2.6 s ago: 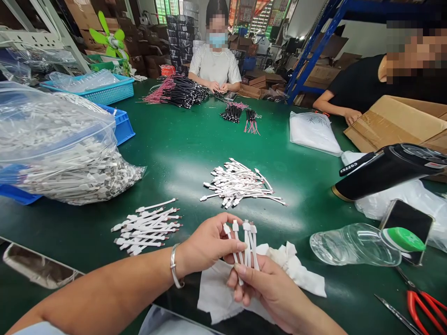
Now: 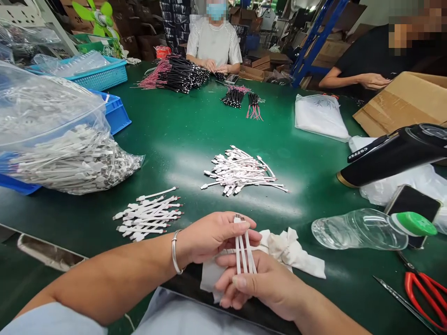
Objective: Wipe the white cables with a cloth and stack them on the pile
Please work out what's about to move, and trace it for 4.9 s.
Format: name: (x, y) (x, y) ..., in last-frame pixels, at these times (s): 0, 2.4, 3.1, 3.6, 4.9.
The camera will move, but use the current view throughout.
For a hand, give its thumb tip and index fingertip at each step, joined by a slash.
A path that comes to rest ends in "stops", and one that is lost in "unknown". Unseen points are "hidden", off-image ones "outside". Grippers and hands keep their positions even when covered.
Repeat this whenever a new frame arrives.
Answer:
small bunch of white cables: (244, 249) (219, 257) (228, 255) hidden outside
white wiping cloth: (292, 251) (292, 251) (292, 251) (284, 249) (307, 305)
left hand: (255, 225)/(255, 227) (178, 286)/(187, 274) (213, 262)/(229, 258) unknown

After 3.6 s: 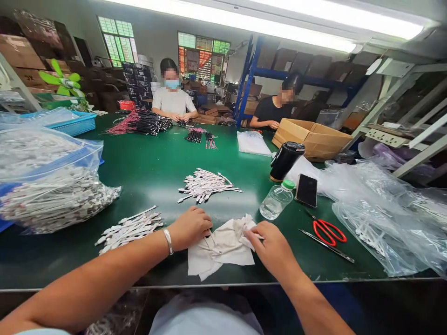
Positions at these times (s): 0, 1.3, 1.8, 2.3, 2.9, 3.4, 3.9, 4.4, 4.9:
small bunch of white cables: hidden (218, 254) (209, 239) (210, 241) (223, 243) (226, 236) (227, 241) (226, 239) (218, 243)
white wiping cloth: (246, 229) (254, 243) (297, 185) (303, 213) (290, 187) (244, 233) (243, 243) (245, 245) (233, 240)
clear plastic bottle with green cap: (277, 200) (277, 200) (277, 200) (306, 192) (268, 196) (272, 194) stops
right hand: (247, 230)/(250, 237) (269, 235)/(260, 241) (287, 184)/(296, 188) (306, 185)/(309, 189) (278, 184)/(286, 181) (249, 228)/(240, 233) (248, 237)/(243, 243) (255, 238)/(248, 245) (241, 234)/(234, 238)

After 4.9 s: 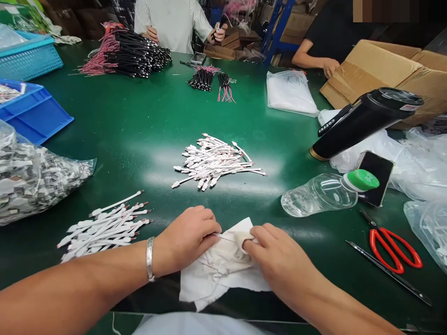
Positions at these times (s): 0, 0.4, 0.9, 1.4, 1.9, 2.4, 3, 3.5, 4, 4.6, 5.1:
small bunch of white cables: (223, 250) (225, 251) (226, 250) (215, 250) (228, 255) (228, 252) (232, 250) (229, 248) (233, 251) (225, 254) (233, 248)
white wiping cloth: (244, 240) (261, 247) (259, 246) (262, 240) (284, 256) (260, 253) (260, 270) (242, 257) (285, 268) (279, 291) (259, 288)
left hand: (219, 235)/(219, 238) (218, 235)/(216, 240) (219, 236)/(217, 239) (192, 235)/(202, 226) (213, 250)/(208, 255) (214, 244)/(219, 245) (218, 240)/(215, 247) (217, 240)/(217, 247) (219, 241)/(222, 240) (182, 258)/(185, 263) (222, 291)/(220, 288)
right hand: (257, 248)/(247, 253) (280, 255)/(267, 261) (277, 252)/(263, 257) (274, 252)/(257, 245) (291, 268)/(274, 255) (274, 263)/(252, 256) (282, 286)/(262, 280) (255, 270)/(242, 270) (295, 284)/(278, 268) (283, 307)/(271, 293) (272, 300)/(249, 284)

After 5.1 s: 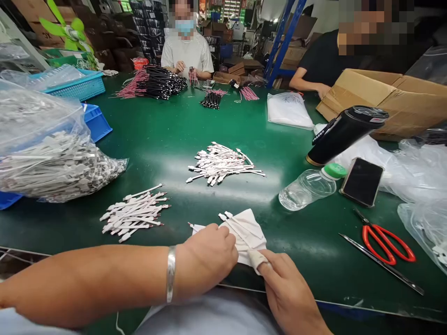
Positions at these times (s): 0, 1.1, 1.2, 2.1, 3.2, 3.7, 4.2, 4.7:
small bunch of white cables: (236, 233) (233, 230) (233, 229) (231, 225) (239, 232) (244, 238) stops
white wiping cloth: (256, 260) (238, 245) (241, 242) (240, 233) (261, 227) (378, 231) (363, 183) (378, 190)
clear plastic bottle with green cap: (310, 187) (310, 187) (310, 187) (310, 187) (310, 187) (310, 187) (319, 190) (318, 194)
left hand: (226, 259)/(224, 258) (228, 245)/(223, 250) (227, 244)/(222, 251) (229, 244)/(222, 252) (232, 249)/(223, 249) (223, 245)/(225, 249) (219, 246)/(221, 251) (229, 246)/(229, 247)
right hand: (267, 269)/(248, 255) (249, 258)/(238, 259) (253, 254)/(243, 257) (252, 241)/(247, 248) (268, 236)/(257, 237) (375, 221)/(380, 205) (341, 176)/(360, 170) (344, 180)/(366, 178)

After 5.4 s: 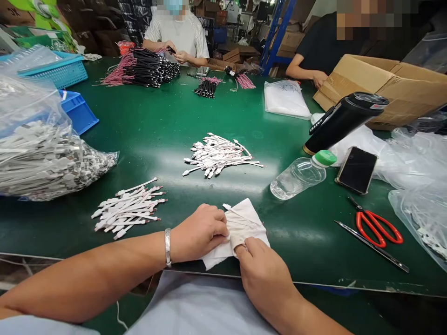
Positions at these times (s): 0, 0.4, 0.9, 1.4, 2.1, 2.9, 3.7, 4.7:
white wiping cloth: (237, 241) (260, 253) (260, 252) (260, 253) (274, 247) (293, 236) (247, 249) (256, 249)
left hand: (228, 237)/(226, 241) (228, 237)/(225, 242) (227, 237)/(224, 242) (228, 236)/(224, 242) (228, 236)/(226, 239) (221, 228)/(225, 234) (218, 229)/(218, 235) (231, 231)/(231, 225)
right hand: (246, 252)/(235, 253) (277, 270)/(264, 268) (272, 264)/(262, 268) (273, 263)/(261, 266) (272, 258)/(263, 251) (298, 247)/(283, 235) (262, 256)/(243, 249) (264, 257)/(253, 253)

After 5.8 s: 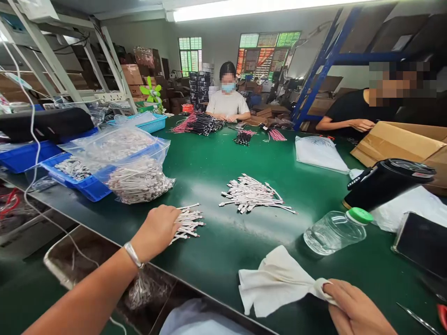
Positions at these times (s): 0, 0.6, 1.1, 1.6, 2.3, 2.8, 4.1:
white wiping cloth: hidden (271, 252) (283, 240) (294, 242) (293, 243) (295, 242) (312, 263)
square white cloth: hidden (256, 269) (268, 250) (271, 249) (271, 249) (272, 249) (291, 242)
small bunch of white cables: hidden hidden hidden hidden hidden (245, 193) (251, 229)

